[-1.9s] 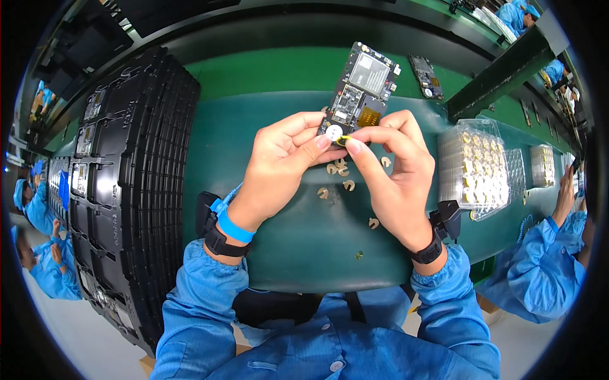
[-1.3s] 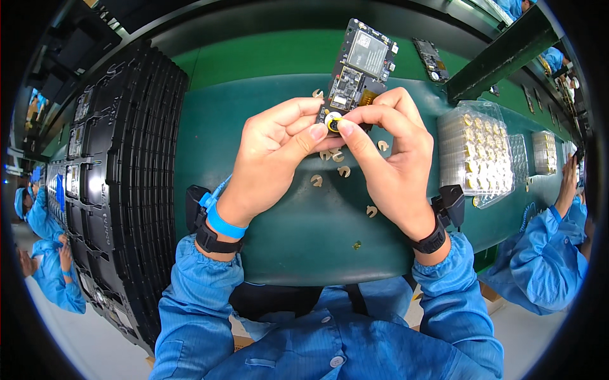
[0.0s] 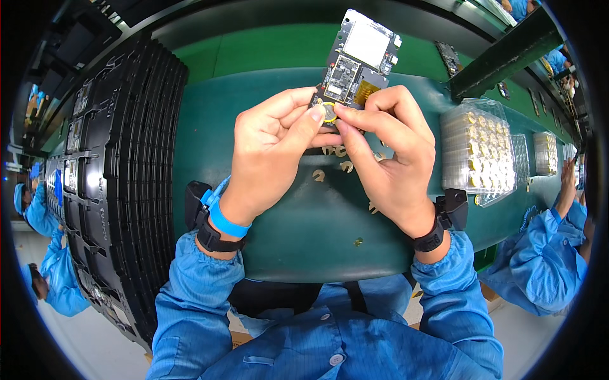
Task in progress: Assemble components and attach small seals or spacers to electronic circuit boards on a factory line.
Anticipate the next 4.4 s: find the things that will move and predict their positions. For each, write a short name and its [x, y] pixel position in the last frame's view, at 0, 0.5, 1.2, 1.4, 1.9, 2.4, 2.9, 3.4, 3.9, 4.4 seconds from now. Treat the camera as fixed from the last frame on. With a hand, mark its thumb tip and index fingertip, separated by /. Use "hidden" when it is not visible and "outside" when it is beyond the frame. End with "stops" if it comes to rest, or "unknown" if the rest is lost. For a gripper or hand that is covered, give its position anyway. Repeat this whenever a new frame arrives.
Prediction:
black circuit board with metal shield: [356, 71] [354, 72] [348, 64] [349, 64] [335, 31] [386, 28] stops
yellow-rimmed round component: [327, 113] [324, 113] [317, 109] [315, 108] [332, 48] [388, 43] stops
yellow-rimmed round component: [478, 199] [478, 199] [478, 199] [478, 199] [478, 199] [478, 199] [466, 205] [334, 124] [326, 111] [324, 112]
left hand: [318, 106]/[334, 91] [312, 103]/[328, 88] [321, 112]/[326, 86] [318, 111]/[326, 84] [283, 95]/[281, 78] [278, 92]/[284, 89] [304, 111]/[311, 111] [321, 123]/[336, 114] [319, 110]/[327, 97] [313, 113]/[324, 107]
right hand: [346, 129]/[345, 113] [351, 135]/[341, 114] [350, 137]/[336, 114] [359, 102]/[371, 90] [348, 35]/[358, 34] [471, 206]/[480, 204] [461, 209]/[464, 207] [344, 135]/[353, 128] [335, 127]/[340, 114] [351, 127]/[358, 121]

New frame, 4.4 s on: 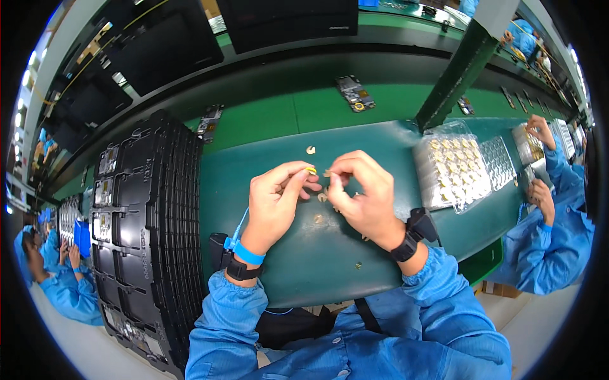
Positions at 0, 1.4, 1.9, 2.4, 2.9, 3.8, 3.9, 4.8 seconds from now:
black circuit board with metal shield: [209, 123] [209, 123] [209, 123] [209, 123] [209, 123] [262, 108] [284, 111] [324, 129]
yellow-rimmed round component: [311, 171] [313, 174] [316, 176] [313, 179] [313, 175] [309, 137] [297, 142] [305, 160]
left hand: [304, 172]/[311, 166] [310, 177]/[311, 173] [307, 176]/[309, 168] [306, 175]/[311, 178] [306, 175]/[309, 176] [255, 122]/[261, 120] [269, 134]/[281, 127] [299, 155]/[313, 147]
right hand: [333, 179]/[336, 173] [328, 176]/[335, 175] [326, 179]/[322, 171] [329, 176]/[325, 168] [318, 180]/[318, 177] [313, 141]/[313, 143] [307, 143]/[304, 146] [314, 159]/[319, 163]

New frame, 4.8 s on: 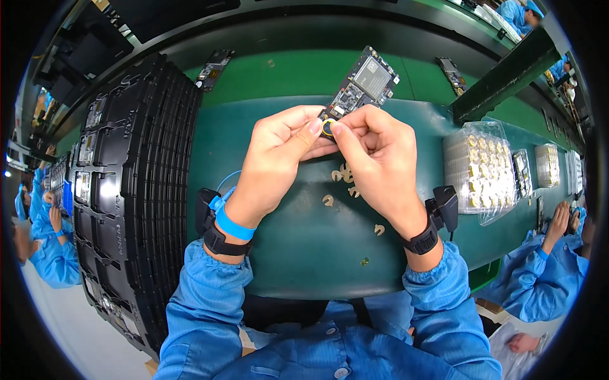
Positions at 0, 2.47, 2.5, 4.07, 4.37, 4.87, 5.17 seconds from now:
black circuit board with metal shield: [362, 92] [348, 47] [354, 46] [449, 59] stops
yellow-rimmed round component: [329, 127] [333, 59] [340, 58] [446, 68] stops
left hand: [322, 120]/[340, 113] [297, 101]/[293, 90] [298, 99]/[294, 88] [275, 106]/[279, 105] [285, 110]/[290, 110] [289, 111]/[293, 113] [288, 113]/[294, 114]
right hand: [338, 127]/[343, 134] [343, 50]/[349, 55] [352, 44]/[360, 48] [490, 271]/[495, 264] [474, 223]/[483, 218] [476, 213]/[480, 209] [476, 211]/[477, 207]

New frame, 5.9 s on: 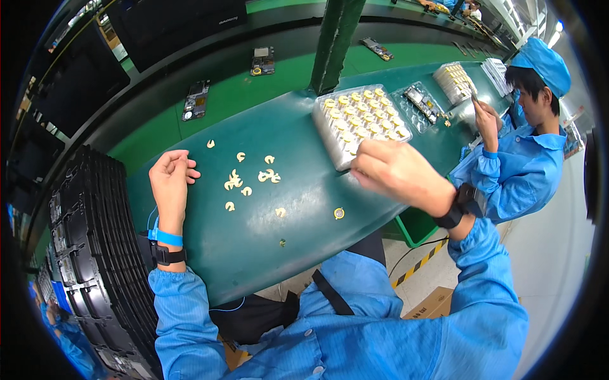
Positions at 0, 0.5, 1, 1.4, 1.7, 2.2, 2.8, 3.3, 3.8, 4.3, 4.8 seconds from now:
black circuit board with metal shield: [196, 100] [196, 100] [196, 100] [196, 100] [196, 100] [196, 100] [196, 100] [196, 100] [246, 75] [249, 66] [182, 117]
yellow-rimmed round component: [339, 214] [279, 183] [218, 150] [222, 153] [221, 151] [222, 154] [222, 151] [225, 155] [226, 134] [228, 113] [230, 92]
left hand: [184, 154]/[190, 153] [195, 153]/[202, 151] [209, 159]/[218, 147] [210, 154]/[219, 150] [210, 155]/[216, 145] [210, 152]/[218, 148] [211, 155]/[216, 156] [211, 154]/[219, 155] [200, 151]/[200, 140] [208, 148]/[213, 144] [192, 144]/[203, 132]
right hand: [362, 183]/[367, 173] [332, 210]/[335, 200] [214, 152]/[215, 146] [220, 155]/[219, 149] [221, 158]/[222, 152] [232, 151]/[234, 147] [228, 150]/[223, 145] [228, 152]/[225, 146] [249, 87]/[258, 65] [250, 71]/[264, 49] [219, 110]/[227, 97]

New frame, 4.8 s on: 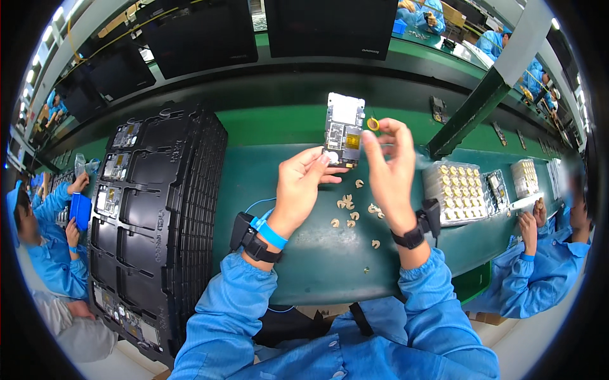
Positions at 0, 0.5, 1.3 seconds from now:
black circuit board with metal shield: [344, 130] [364, 141] [360, 146]
yellow-rimmed round component: [373, 123] [344, 162] [344, 159]
left hand: [329, 155]/[339, 148] [334, 155]/[348, 149] [341, 162]/[348, 149]
right hand: [366, 137]/[376, 129] [353, 164]/[353, 164] [348, 163]/[350, 162]

